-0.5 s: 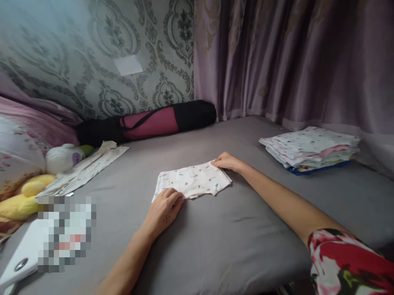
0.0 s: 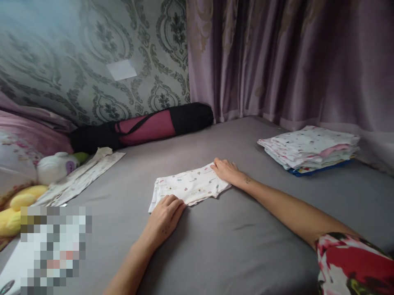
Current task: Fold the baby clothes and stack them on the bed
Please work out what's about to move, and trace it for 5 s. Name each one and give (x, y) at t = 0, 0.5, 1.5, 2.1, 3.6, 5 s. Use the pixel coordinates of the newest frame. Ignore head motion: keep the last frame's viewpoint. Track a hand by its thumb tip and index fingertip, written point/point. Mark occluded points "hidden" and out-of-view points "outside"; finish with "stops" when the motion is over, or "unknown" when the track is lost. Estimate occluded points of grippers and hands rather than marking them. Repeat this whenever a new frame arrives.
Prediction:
left hand: (183, 206)/(185, 207) (167, 199)/(168, 188) (161, 199)/(164, 190) (155, 195)/(156, 198) (158, 191)/(158, 186) (163, 189)/(155, 184)
right hand: (213, 165)/(215, 165) (206, 169)/(202, 165) (200, 178)/(201, 167) (177, 188)/(177, 176) (176, 177)/(174, 167) (217, 170)/(216, 163)

